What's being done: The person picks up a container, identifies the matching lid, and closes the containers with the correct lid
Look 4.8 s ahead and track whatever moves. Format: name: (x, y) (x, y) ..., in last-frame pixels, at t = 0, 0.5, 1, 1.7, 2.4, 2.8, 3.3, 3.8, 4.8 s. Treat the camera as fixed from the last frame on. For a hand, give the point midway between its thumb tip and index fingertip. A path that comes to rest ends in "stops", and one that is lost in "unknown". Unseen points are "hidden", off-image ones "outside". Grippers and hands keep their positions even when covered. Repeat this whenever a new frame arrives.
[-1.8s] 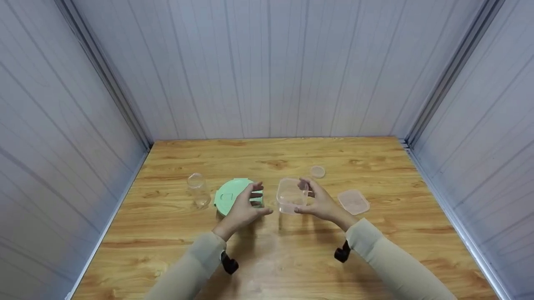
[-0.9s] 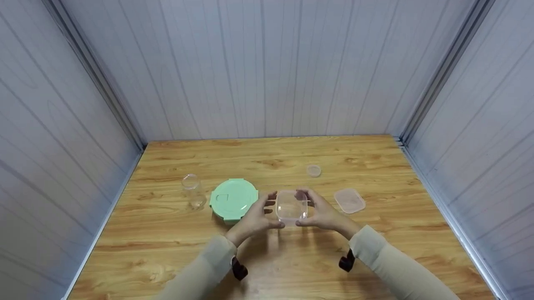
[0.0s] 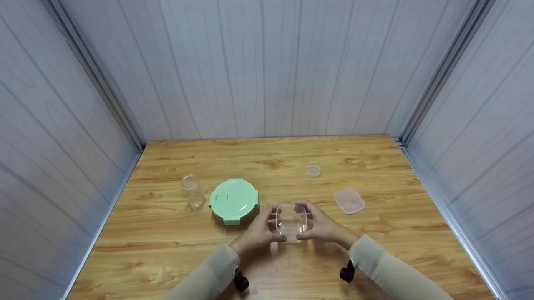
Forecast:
right hand: (292, 219) (292, 221) (292, 222) (295, 220) (304, 203) (311, 198) (318, 193) (331, 189) (347, 193)

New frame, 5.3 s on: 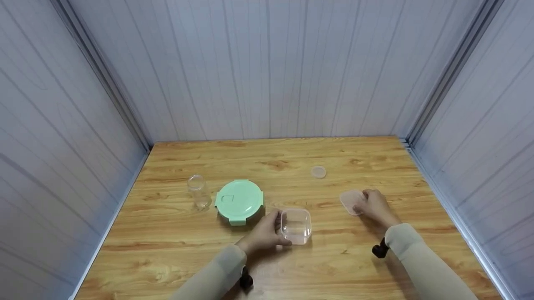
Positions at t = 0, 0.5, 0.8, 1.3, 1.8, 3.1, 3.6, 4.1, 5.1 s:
translucent square lid: (355, 203) (355, 203) (354, 201) (352, 201) (351, 200) (339, 194) (332, 192) (322, 191) (303, 192)
left hand: (287, 229) (287, 230) (287, 230) (287, 229) (288, 228) (282, 204) (281, 194) (282, 190) (287, 189)
right hand: (355, 197) (357, 197) (357, 196) (355, 196) (354, 198) (340, 192) (333, 190) (323, 190) (306, 191)

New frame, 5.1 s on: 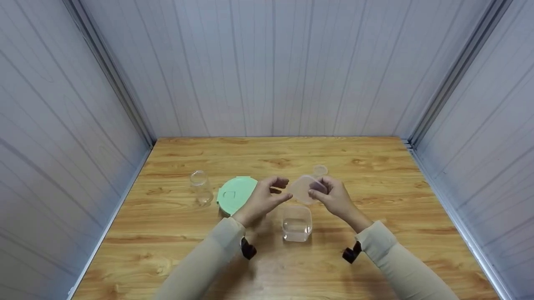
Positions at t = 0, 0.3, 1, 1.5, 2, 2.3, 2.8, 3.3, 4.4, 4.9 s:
translucent square lid: (305, 189) (302, 190) (300, 190) (299, 192) (299, 197) (298, 199) (299, 202) (298, 205) (297, 219) (297, 219)
left hand: (289, 187) (290, 187) (287, 188) (285, 191) (286, 196) (287, 199) (287, 202) (290, 203) (288, 216) (288, 217)
right hand: (307, 189) (305, 189) (302, 190) (304, 190) (302, 195) (300, 198) (299, 202) (302, 204) (299, 219) (299, 219)

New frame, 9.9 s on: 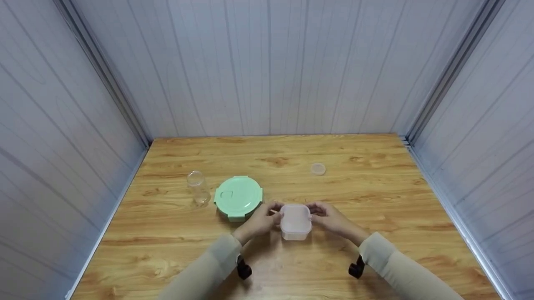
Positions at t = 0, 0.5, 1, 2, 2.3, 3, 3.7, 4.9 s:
clear square plastic container: (295, 225) (295, 226) (295, 224) (294, 204) (294, 200) stops
translucent square lid: (295, 218) (295, 219) (295, 217) (295, 196) (294, 192) stops
left hand: (282, 209) (280, 212) (282, 212) (282, 192) (282, 189) (281, 188) (279, 186) (275, 180)
right hand: (303, 211) (304, 213) (304, 213) (304, 192) (303, 189) stops

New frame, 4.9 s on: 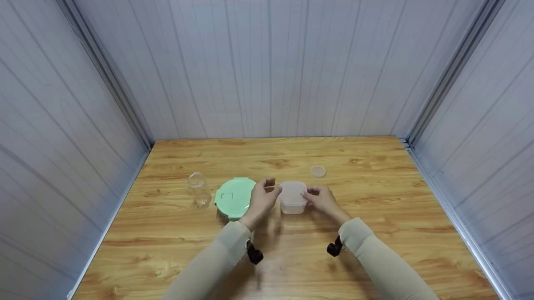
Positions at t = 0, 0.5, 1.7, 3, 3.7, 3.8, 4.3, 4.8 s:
left hand: (275, 181) (263, 181) (236, 185) (207, 195) (194, 190) (193, 189) (192, 185) (194, 182)

